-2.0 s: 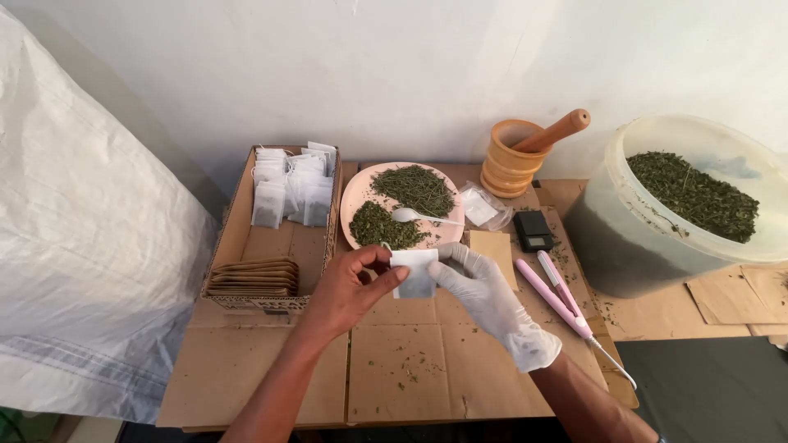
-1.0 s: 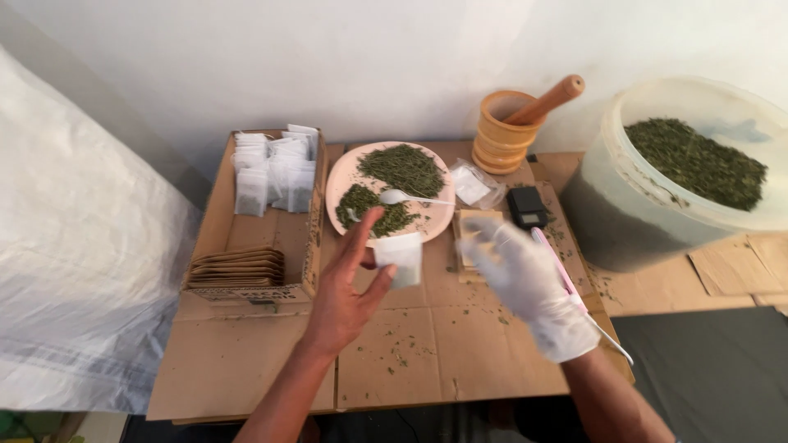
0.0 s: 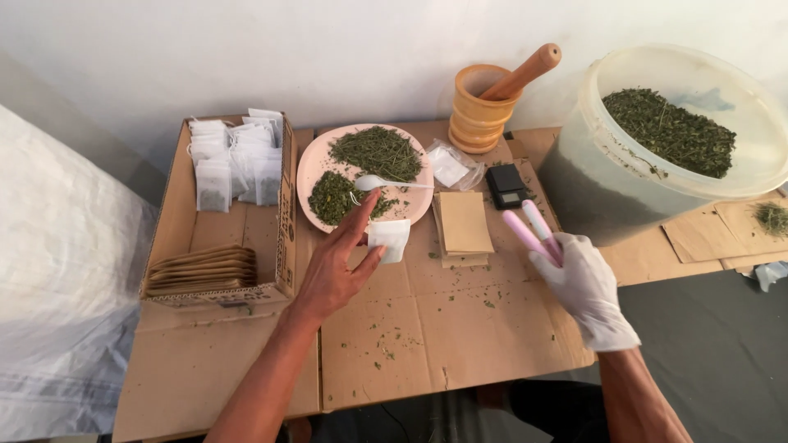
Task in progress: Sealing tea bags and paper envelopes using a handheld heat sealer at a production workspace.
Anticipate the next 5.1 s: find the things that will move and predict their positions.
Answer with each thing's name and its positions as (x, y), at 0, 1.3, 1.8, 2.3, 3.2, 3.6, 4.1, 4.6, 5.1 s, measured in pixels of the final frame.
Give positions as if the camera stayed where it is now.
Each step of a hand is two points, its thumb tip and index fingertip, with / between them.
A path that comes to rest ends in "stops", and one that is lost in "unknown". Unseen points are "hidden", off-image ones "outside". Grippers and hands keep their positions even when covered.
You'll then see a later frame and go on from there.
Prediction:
white filled tea bag: (388, 241) (431, 274) (430, 277) (429, 276) (420, 280) (419, 284) (419, 281) hidden hidden
pink handheld heat sealer: (545, 246) (458, 258) (456, 260) (452, 258) (444, 262) stops
left hand: (384, 246)/(379, 190) (424, 272)/(433, 220) (421, 274)/(429, 222) (421, 273)/(423, 217) (414, 273)/(407, 211) (416, 276)/(411, 221) (414, 282)/(410, 227) (414, 284)/(414, 234) (407, 286)/(409, 256)
right hand: (531, 258)/(548, 246) (442, 280)/(439, 250) (438, 278)/(439, 253) (439, 276)/(438, 255) (436, 279)/(434, 258) stops

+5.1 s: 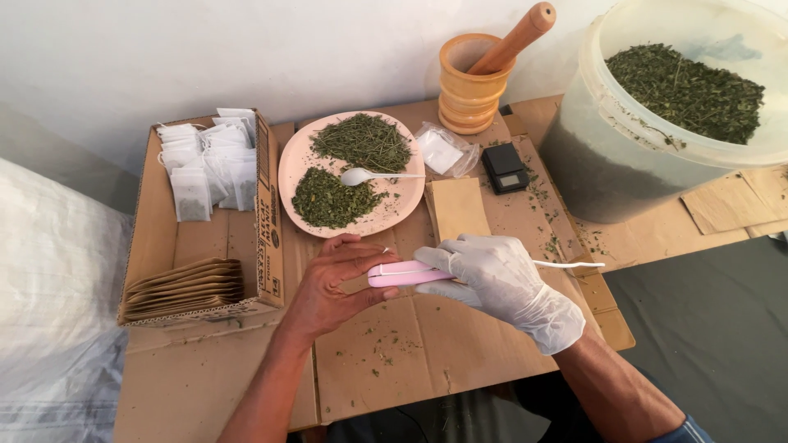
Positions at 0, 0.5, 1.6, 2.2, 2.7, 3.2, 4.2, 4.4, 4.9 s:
pink handheld heat sealer: (425, 272) (421, 271) (423, 252) (428, 245) stops
left hand: (395, 293)/(394, 261) (397, 290)/(393, 260) (395, 269)/(395, 240) (397, 264)/(398, 235) (397, 259)/(398, 234) (393, 256)/(395, 228) (394, 260)/(394, 231) stops
right hand: (421, 283)/(418, 260) (421, 282)/(414, 258) (421, 257)/(414, 235) (426, 248)/(423, 231) (424, 246)/(423, 230) (425, 252)/(421, 232) stops

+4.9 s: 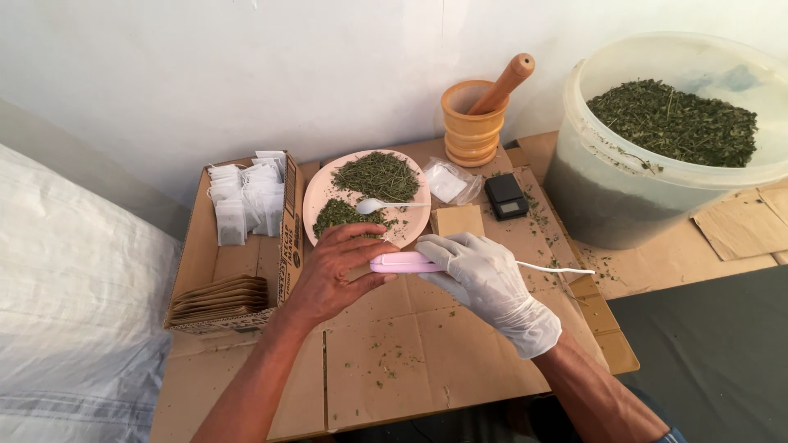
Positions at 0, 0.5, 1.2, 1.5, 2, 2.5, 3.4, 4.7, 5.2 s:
white filled tea bag: hidden hidden (382, 270) (357, 262) (356, 264) (355, 258) (355, 254) (369, 255) (388, 276)
pink handheld heat sealer: (425, 262) (398, 262) (346, 304) (375, 301) (509, 280) (499, 271) (486, 282) stops
brown paper envelope: (461, 221) (461, 221) (461, 221) (461, 221) (461, 221) (461, 221) (461, 221) (435, 238) (383, 314)
left hand: (392, 277)/(395, 251) (390, 269)/(389, 237) (369, 271)/(368, 243) (351, 266)/(350, 239) (346, 264)/(339, 238) (348, 257)/(341, 234) (348, 251)/(341, 230) (360, 258)/(356, 230) (381, 279)/(381, 248)
right hand: (421, 271)/(421, 251) (418, 267)/(414, 244) (402, 291)/(399, 254) (447, 288)/(447, 237) (537, 283)/(553, 256) (531, 282)/(549, 246) (468, 282)/(462, 252) (457, 244)/(448, 234) (421, 281)/(412, 280)

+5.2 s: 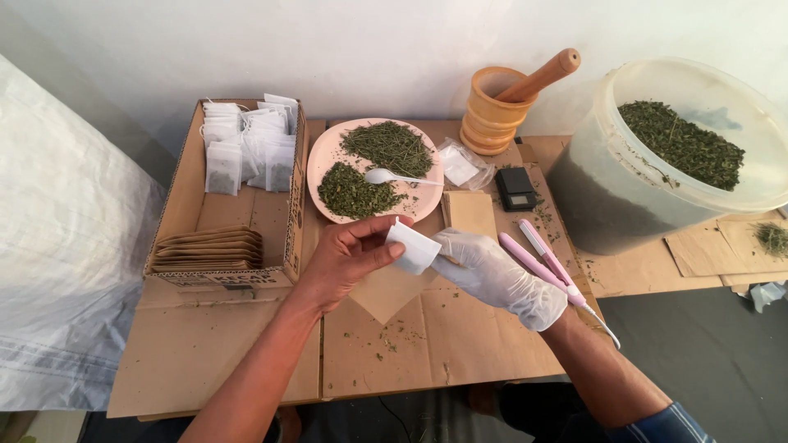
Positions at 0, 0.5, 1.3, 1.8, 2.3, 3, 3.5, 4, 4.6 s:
white filled tea bag: (414, 249) (413, 256) (397, 251) (398, 248) (436, 213) (396, 296) (413, 272) (409, 276) (405, 280)
brown paper envelope: (392, 288) (384, 293) (377, 292) (376, 289) (354, 266) (368, 275) (384, 252) (390, 247) (378, 262)
left hand: (408, 251)/(409, 219) (405, 254)/(408, 219) (397, 252)/(393, 189) (394, 249)/(384, 192) (325, 230)/(330, 189) (350, 245)/(378, 246) (409, 264)/(417, 222) (403, 267)/(409, 235) (378, 242)/(375, 205)
right hand: (433, 259)/(424, 257) (457, 218)/(442, 199) (407, 244)/(406, 231) (406, 240)/(399, 233) (461, 200)/(449, 181) (385, 282)/(387, 264) (406, 254)/(412, 254) (396, 252)/(403, 259) (402, 262)/(409, 267)

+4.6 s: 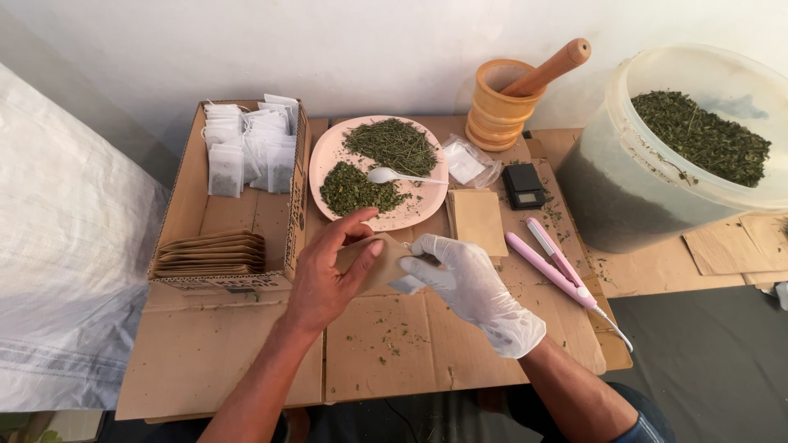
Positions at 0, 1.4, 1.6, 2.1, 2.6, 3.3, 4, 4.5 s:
white filled tea bag: (408, 283) (427, 290) (427, 293) (425, 321) (417, 329) hidden hidden hidden
brown paper envelope: (379, 265) (395, 255) (393, 260) (400, 305) (420, 297) (412, 307) (401, 302) (408, 308)
left hand: (378, 245)/(374, 207) (387, 267)/(389, 261) (393, 273)/(392, 268) (398, 285)/(401, 280) (419, 308)/(418, 305) (419, 328)/(443, 266) (429, 334)/(429, 254) (434, 338)/(437, 265)
right hand: (404, 264)/(412, 269) (408, 264)/(424, 283) (400, 266)/(417, 290) (405, 278)/(407, 289) (414, 310)/(415, 300) (412, 309)/(419, 308) (410, 311)/(409, 302) (441, 315)/(438, 309)

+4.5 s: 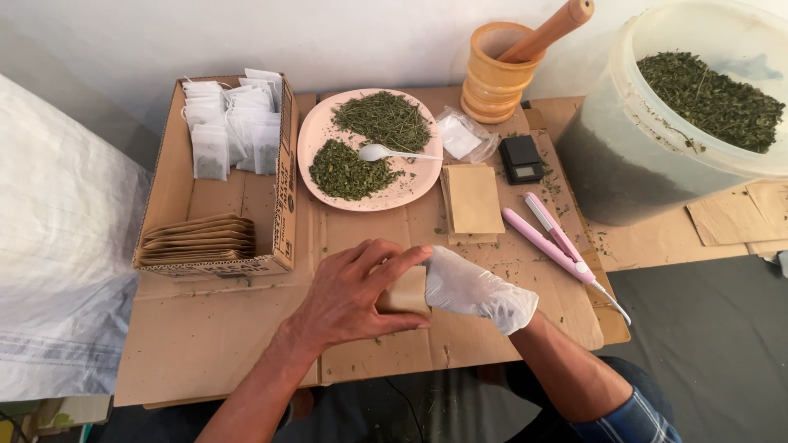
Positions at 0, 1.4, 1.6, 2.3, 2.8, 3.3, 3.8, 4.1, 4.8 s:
white filled tea bag: hidden (436, 248) (436, 247) (418, 234) (404, 228) (388, 232) (385, 239) hidden hidden
brown paper envelope: (405, 289) (386, 269) (389, 269) (392, 260) (390, 256) (377, 253) stops
left hand: (430, 321)/(431, 247) (405, 295)/(388, 207) (410, 297)/(388, 206) (419, 291)/(388, 195) (420, 286)/(379, 199) (410, 268)/(358, 202) (400, 259)/(367, 209) (396, 261)/(374, 219) (382, 258)/(383, 228)
right hand: (440, 295)/(437, 288) (452, 241)/(440, 223) (450, 238)/(438, 220) (426, 231)/(415, 208) (407, 243)/(400, 220) (399, 246)/(397, 192) (396, 246)/(380, 237) (376, 274)/(374, 254) (373, 272)/(373, 270)

